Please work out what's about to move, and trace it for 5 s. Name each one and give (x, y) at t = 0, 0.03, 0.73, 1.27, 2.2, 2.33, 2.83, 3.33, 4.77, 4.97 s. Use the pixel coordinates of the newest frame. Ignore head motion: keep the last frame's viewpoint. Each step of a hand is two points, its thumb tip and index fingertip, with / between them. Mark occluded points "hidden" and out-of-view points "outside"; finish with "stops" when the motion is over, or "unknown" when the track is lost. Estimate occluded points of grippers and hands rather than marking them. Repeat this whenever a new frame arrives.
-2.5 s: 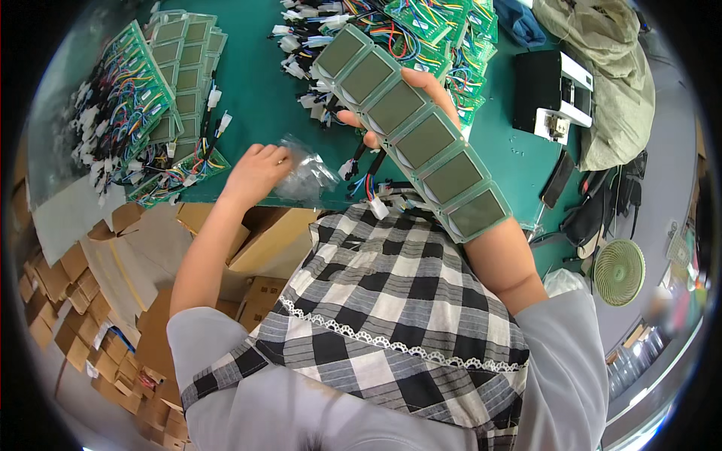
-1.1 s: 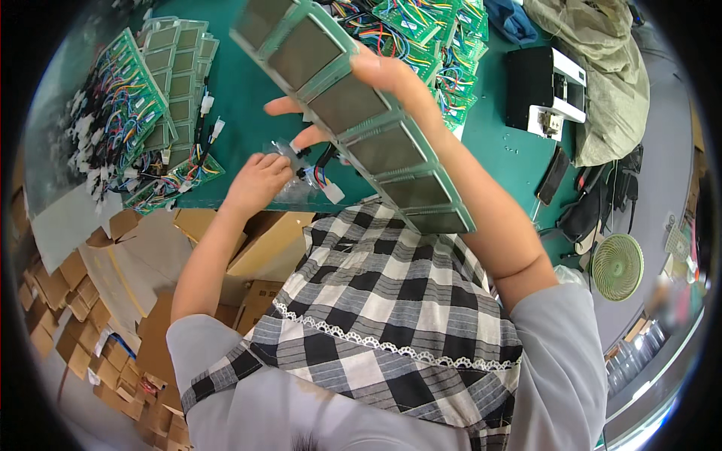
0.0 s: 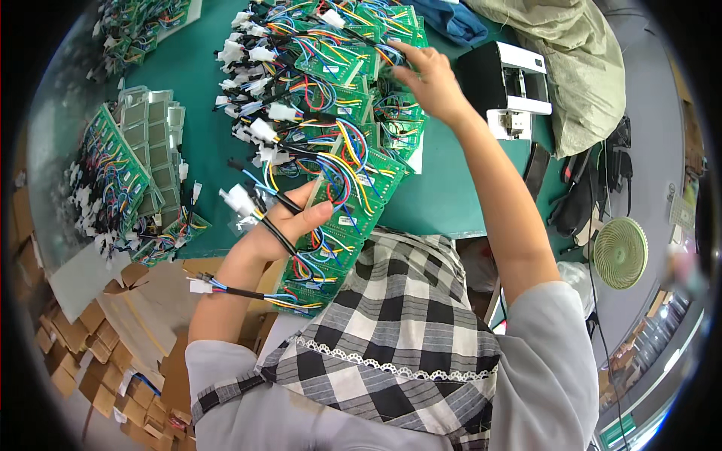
green circuit board strip with LCD screens and wires: (338, 231) (337, 231) (333, 206) (345, 206) (365, 196) (360, 198) (358, 165) (378, 131) hidden hidden
small green circuit board with wires: hidden hidden hidden hidden hidden (391, 90) (385, 67) hidden hidden hidden
left hand: (328, 209)/(343, 183) (327, 210)/(341, 184) (319, 154)/(334, 158) (342, 179)/(346, 157) (339, 199)/(347, 201) (342, 203)/(351, 209) (339, 168)/(346, 175) (376, 127)/(382, 125) (27, 212)/(24, 228) unknown
right hand: (394, 74)/(396, 44) (390, 74)/(392, 43) (357, 139)/(352, 102) (370, 118)/(365, 92) (372, 162)/(370, 134) (390, 105)/(396, 84) (351, 157)/(353, 138) (373, 42)/(387, 13) (389, 98)/(385, 66) (352, 79)/(334, 39)

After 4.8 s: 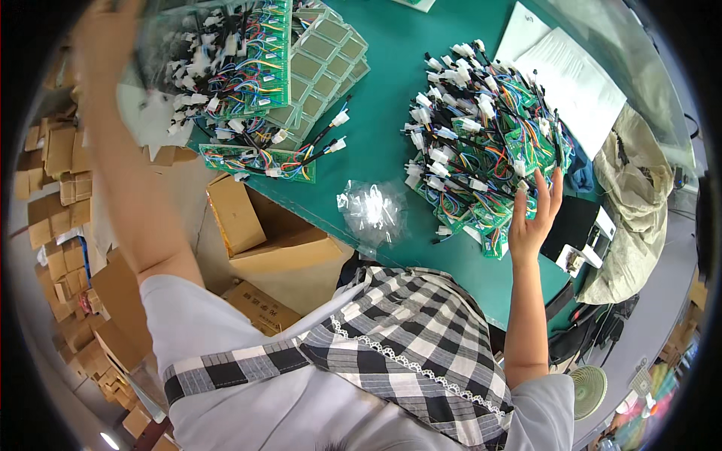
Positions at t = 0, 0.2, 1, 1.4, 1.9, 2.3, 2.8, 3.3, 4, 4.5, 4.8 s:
green circuit board strip with LCD screens and wires: hidden hidden (467, 249) (462, 251) (463, 248) (458, 253) (455, 255) (456, 259) (454, 266) stops
right hand: (522, 191)/(537, 170) (533, 173)/(540, 139) (494, 225)/(435, 222) (488, 226)/(435, 217) (484, 216)/(439, 205) (469, 216)/(424, 212) (466, 214)/(421, 212) (470, 224)/(428, 216) (468, 228)/(426, 219) (469, 231)/(429, 223) (470, 230)/(427, 225)

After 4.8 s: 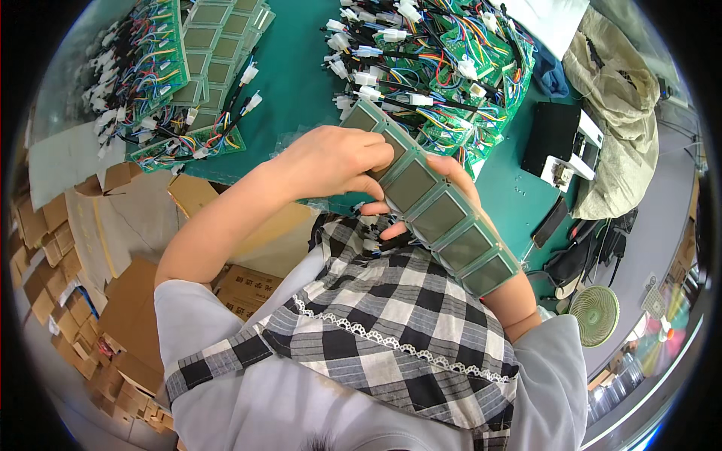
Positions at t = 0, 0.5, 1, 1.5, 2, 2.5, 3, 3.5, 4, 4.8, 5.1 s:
green circuit board strip with LCD screens and wires: (425, 202) (428, 179) (410, 178) (408, 178) (409, 180) (410, 180) (413, 183) (410, 182) (413, 184) stops
left hand: (378, 192)/(368, 167) (306, 164)/(310, 156) (383, 193)/(373, 172) (376, 185)/(368, 175) (377, 184)/(371, 176) (377, 185)/(368, 177) (388, 202)/(376, 173) (379, 188)/(371, 178) (381, 190)/(369, 177) (380, 192)/(370, 180) (378, 193)/(370, 183)
right hand: (432, 153)/(380, 158) (435, 133)/(386, 135) (417, 131)/(374, 136) (405, 128)/(366, 142) (416, 126)/(371, 135) (419, 128)/(374, 139) (421, 128)/(372, 142) (417, 129)/(372, 145) (421, 129)/(375, 143) (417, 140)/(383, 132) (423, 152)/(394, 133)

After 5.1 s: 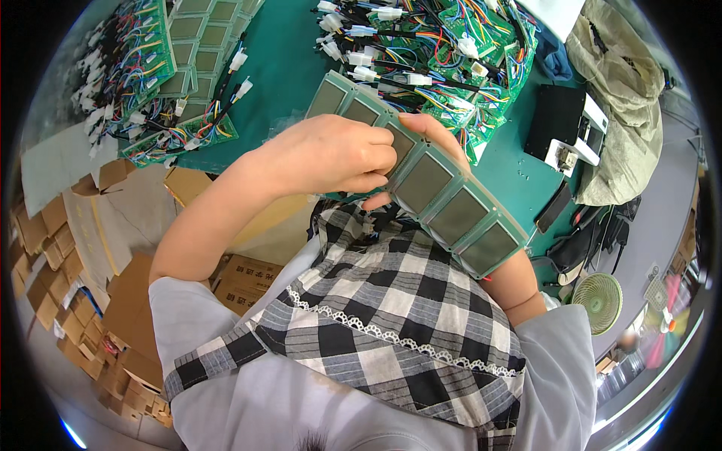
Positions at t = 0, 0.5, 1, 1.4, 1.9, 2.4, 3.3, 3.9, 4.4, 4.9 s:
green circuit board strip with LCD screens and wires: (412, 171) (413, 169) (411, 173) (414, 172) (401, 163) (419, 136) (414, 129) (403, 115) (402, 112) (412, 101)
left hand: (376, 176)/(366, 167) (376, 175)/(367, 164) (375, 179)/(365, 168) (378, 174)/(368, 165) (366, 168)/(356, 154) (323, 171)/(315, 161) (334, 142)/(338, 134) (414, 199)/(416, 172) (413, 172)/(409, 166) (418, 165)/(417, 161)
right hand: (422, 133)/(390, 113) (429, 119)/(381, 122) (427, 124)/(378, 124) (425, 122)/(380, 123) (402, 123)/(365, 116) (421, 85)/(371, 84) (424, 84)/(374, 80) (401, 81)/(378, 59) (405, 67)/(366, 61) (418, 75)/(392, 46)

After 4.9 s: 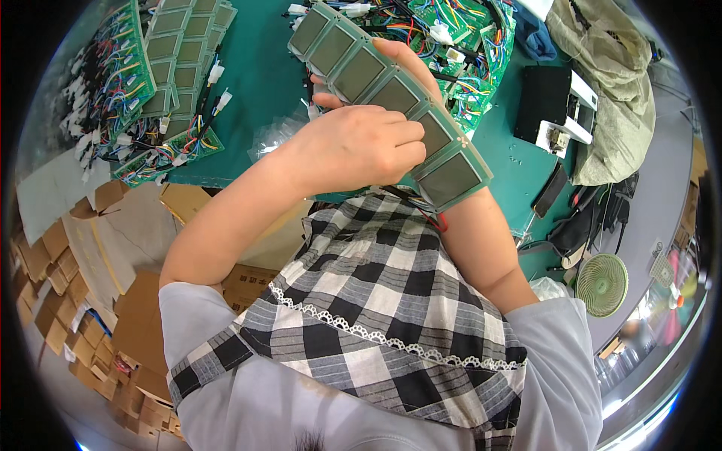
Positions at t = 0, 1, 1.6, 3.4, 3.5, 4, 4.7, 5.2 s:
green circuit board strip with LCD screens and wires: (384, 96) (379, 105) (378, 109) (375, 138) (369, 144) (355, 233) (343, 74) (330, 77)
left hand: (398, 161)/(395, 156) (399, 170)/(393, 161) (406, 195)/(404, 163) (297, 174)/(299, 161) (306, 174)/(306, 158) (330, 234)/(365, 198) (313, 37)/(327, 41) outside
right hand: (386, 69)/(358, 43) (381, 89)/(364, 50) (394, 90)/(367, 58) (371, 103)/(307, 104) (374, 128)/(305, 118) (353, 233)/(332, 168) outside outside

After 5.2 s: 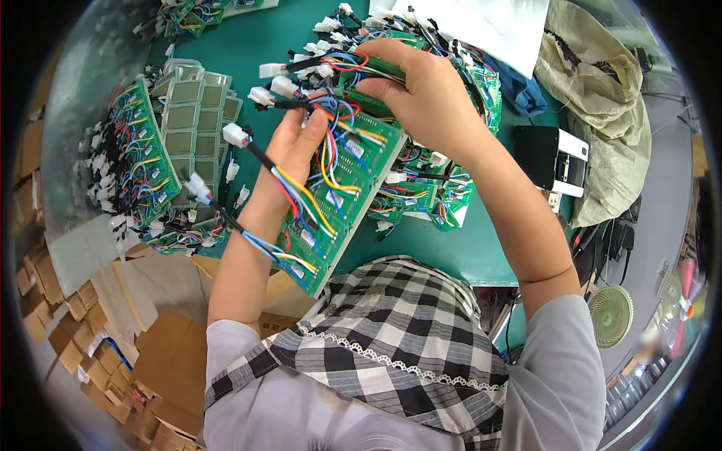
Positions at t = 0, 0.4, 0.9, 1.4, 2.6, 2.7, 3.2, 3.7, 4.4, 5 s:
green circuit board strip with LCD screens and wires: (338, 192) (347, 192) (351, 184) (352, 202) (366, 158) (361, 162) (355, 165) hidden hidden hidden
green circuit board strip with LCD screens and wires: (144, 152) (144, 152) (144, 152) (144, 152) (144, 152) (144, 152) (144, 152) (156, 142) (278, 256) (352, 256)
small green circuit board with wires: (372, 77) (374, 70) (386, 48) hidden hidden hidden hidden hidden hidden hidden
left hand: (322, 106)/(326, 93) (350, 92)/(363, 117) (361, 104)/(350, 127) (342, 122)/(315, 95) (333, 181)/(343, 183) (334, 173)/(346, 175) (349, 143)/(360, 145) (177, 143)/(144, 126) (199, 311)/(250, 229) (276, 178)/(285, 158)
right hand: (364, 84)/(361, 51) (365, 79)/(358, 46) (373, 55)/(366, 30) (361, 63)/(362, 44) (374, 67)/(408, 34) (347, 137)/(372, 104) (352, 148)/(343, 93) (378, 155)/(360, 114) (272, 170)/(268, 75) (447, 247)/(369, 223)

